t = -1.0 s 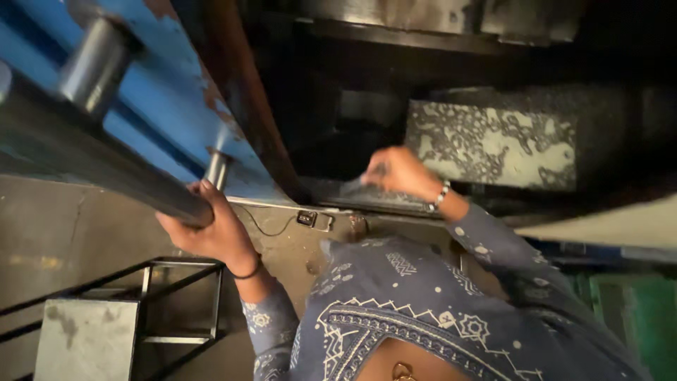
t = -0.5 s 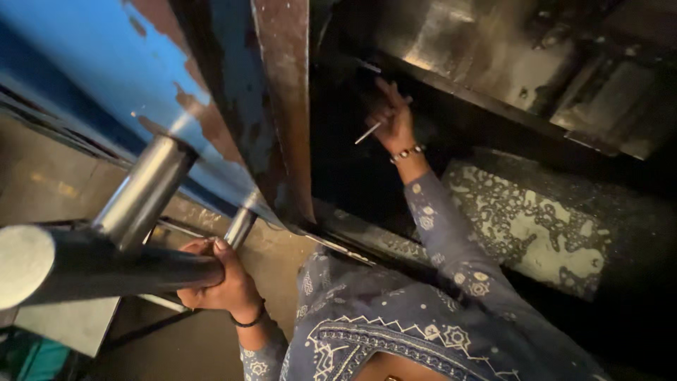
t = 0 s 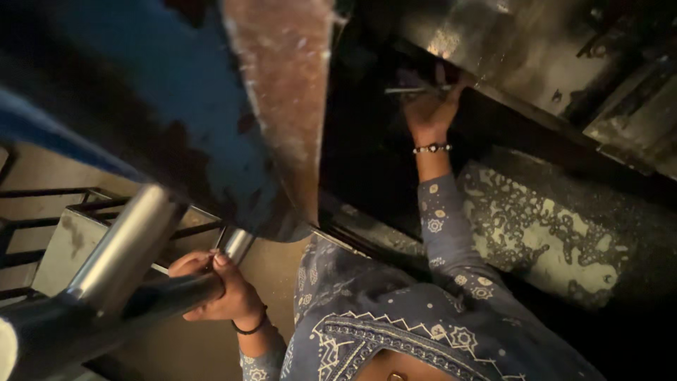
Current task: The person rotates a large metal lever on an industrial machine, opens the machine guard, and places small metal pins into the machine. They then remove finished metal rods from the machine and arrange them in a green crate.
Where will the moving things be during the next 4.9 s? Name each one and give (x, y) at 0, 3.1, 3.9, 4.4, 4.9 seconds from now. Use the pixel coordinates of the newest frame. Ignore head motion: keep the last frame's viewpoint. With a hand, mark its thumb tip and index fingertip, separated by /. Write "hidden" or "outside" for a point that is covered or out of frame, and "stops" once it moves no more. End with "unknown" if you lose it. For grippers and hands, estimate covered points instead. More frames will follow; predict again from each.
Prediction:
worn blue sliding machine door: (137, 138) (307, 263) (428, 344) (458, 343) (458, 343)
left hand: (218, 252)/(208, 256) (327, 268)/(316, 264) outside outside outside
right hand: (462, 84)/(434, 66) outside outside outside outside

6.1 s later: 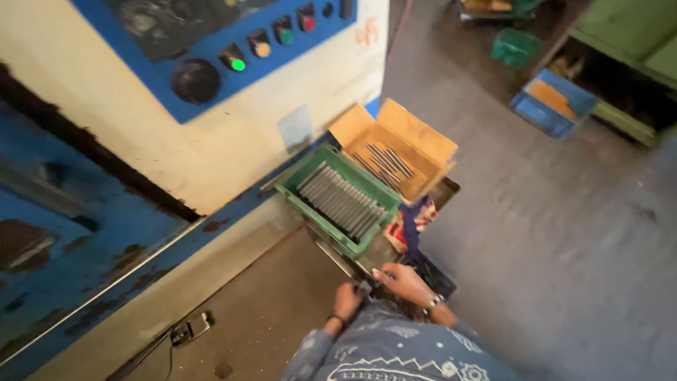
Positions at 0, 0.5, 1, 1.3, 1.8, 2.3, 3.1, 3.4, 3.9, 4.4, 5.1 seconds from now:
machined steel rod: (384, 275) (357, 294) (361, 306) (363, 296) (402, 257) (360, 272) outside outside outside outside hidden
small flat metal gauge: (363, 288) (326, 287) (332, 286) (336, 280) (349, 287) hidden hidden hidden hidden hidden hidden
left hand: (369, 284)/(367, 280) (333, 290)/(330, 277) (337, 289)/(339, 277) (340, 283)/(341, 268) (349, 274)/(353, 265) (353, 254)/(366, 255) outside outside outside outside unknown
right hand: (375, 274)/(384, 276) (340, 280)/(347, 296) (342, 288)/(344, 302) (347, 277)/(347, 290) (396, 238)/(385, 236) (350, 266)/(339, 258) outside outside outside outside unknown

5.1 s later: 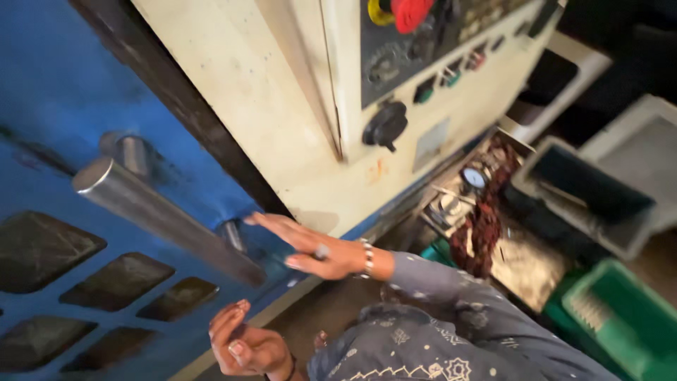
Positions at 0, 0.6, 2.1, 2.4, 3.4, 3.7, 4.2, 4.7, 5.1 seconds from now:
blue sliding machine door with windows: (111, 217) (95, 248) (122, 250) (127, 250) (98, 279) (84, 281) (81, 285) (86, 284) (105, 269)
machined steel rod: (312, 260) (255, 275) (278, 261) (270, 264) (231, 259) (219, 263) (226, 262) (231, 263) (222, 271)
left hand: (237, 340)/(240, 314) (220, 238)/(161, 235) (249, 230)/(219, 226) (241, 237)/(206, 227) (196, 242)/(169, 235) (183, 245)/(158, 241) (191, 243)/(170, 240) (194, 248)/(164, 243) (189, 253)/(162, 253)
right hand: (289, 263)/(263, 218) (241, 289)/(205, 266) (249, 263)/(226, 231) (243, 268)/(220, 237) (210, 272)/(183, 246) (197, 275)/(173, 253) (205, 275)/(177, 252) (207, 277)/(182, 252) (200, 285)/(176, 258)

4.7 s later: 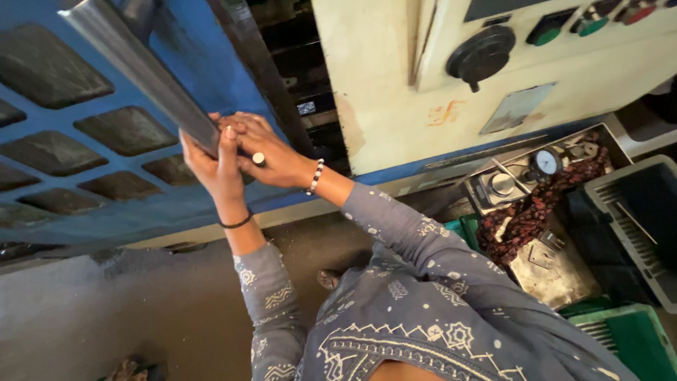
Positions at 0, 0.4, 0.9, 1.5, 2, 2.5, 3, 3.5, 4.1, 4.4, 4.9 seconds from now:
blue sliding machine door with windows: (127, 127) (150, 119) (175, 124) (179, 122) (178, 122) (179, 123) (175, 124) (175, 125) (176, 119) (178, 117) (164, 108)
machined steel rod: (259, 160) (249, 164) (245, 163) (247, 162) (246, 163) (246, 163) (246, 165) (247, 165) (249, 165) (255, 166) (270, 178)
left hand: (228, 130)/(202, 114) (222, 134)/(198, 124) (215, 130)/(197, 121) (216, 129)/(194, 118) (216, 135)/(198, 123) (218, 132)/(196, 118) (217, 134)/(195, 120) (219, 130)/(198, 120) (220, 129)/(199, 118) (224, 130)/(205, 121) (243, 140)/(227, 131)
right hand: (234, 164)/(217, 130) (225, 169)/(210, 135) (219, 171)/(205, 134) (220, 169)/(208, 132) (220, 169)/(206, 131) (220, 170)/(207, 133) (221, 171)/(207, 134) (221, 172)/(209, 135) (223, 171)/(209, 134) (229, 173)/(215, 136) (240, 173)/(224, 142)

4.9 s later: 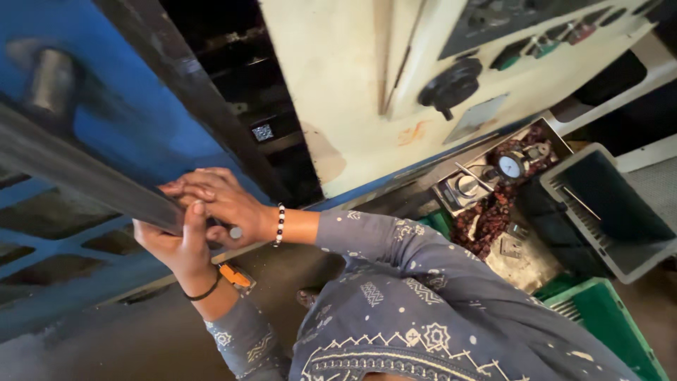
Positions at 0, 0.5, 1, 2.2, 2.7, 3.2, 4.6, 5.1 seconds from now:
blue sliding machine door with windows: (95, 180) (57, 187) (55, 197) (239, 210) (269, 202) (356, 132) (354, 156) (331, 192)
machined steel rod: (236, 233) (240, 227) (231, 227) (304, 206) (328, 197) (405, 163) (395, 175) (379, 182)
left hand: (199, 199)/(178, 191) (206, 200)/(179, 189) (196, 201)/(173, 192) (280, 174)/(267, 170) (301, 166)/(287, 163) (374, 138)/(362, 137) (379, 148)/(375, 147) (348, 149)/(342, 145)
right hand: (201, 235)/(176, 202) (211, 229)/(178, 202) (200, 228)/(171, 195) (289, 223)/(259, 186) (315, 215)/(284, 177) (393, 174)/(375, 141) (373, 179)/(365, 143) (352, 183)/(339, 168)

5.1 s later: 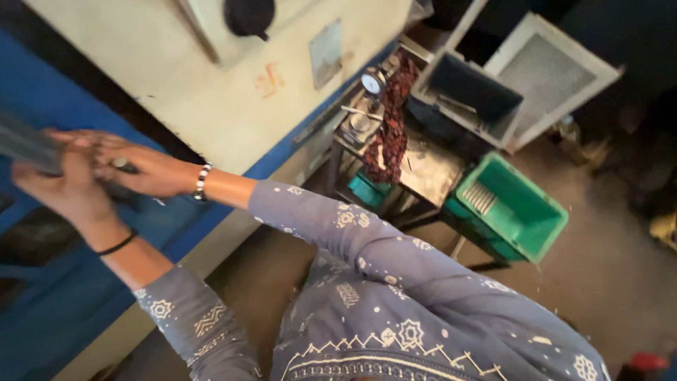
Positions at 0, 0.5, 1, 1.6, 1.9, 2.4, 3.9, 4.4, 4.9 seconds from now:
blue sliding machine door with windows: (64, 201) (112, 207) (115, 190) (107, 180) (109, 179) (98, 195) (175, 222) (151, 206) (123, 188)
machined steel rod: (126, 166) (123, 171) (132, 162) (132, 159) (131, 159) (127, 164) (165, 204) hidden hidden
left hand: (76, 144)/(63, 142) (60, 159)/(74, 158) (64, 158)/(75, 152) (72, 152)/(78, 149) (73, 144)/(76, 144) (65, 154)/(53, 146) unknown
right hand: (69, 179)/(46, 168) (62, 182)/(42, 160) (77, 174)/(39, 135) (83, 173)/(44, 141) (86, 173)/(48, 142) (83, 181)/(44, 154) (172, 216)/(179, 208) unknown

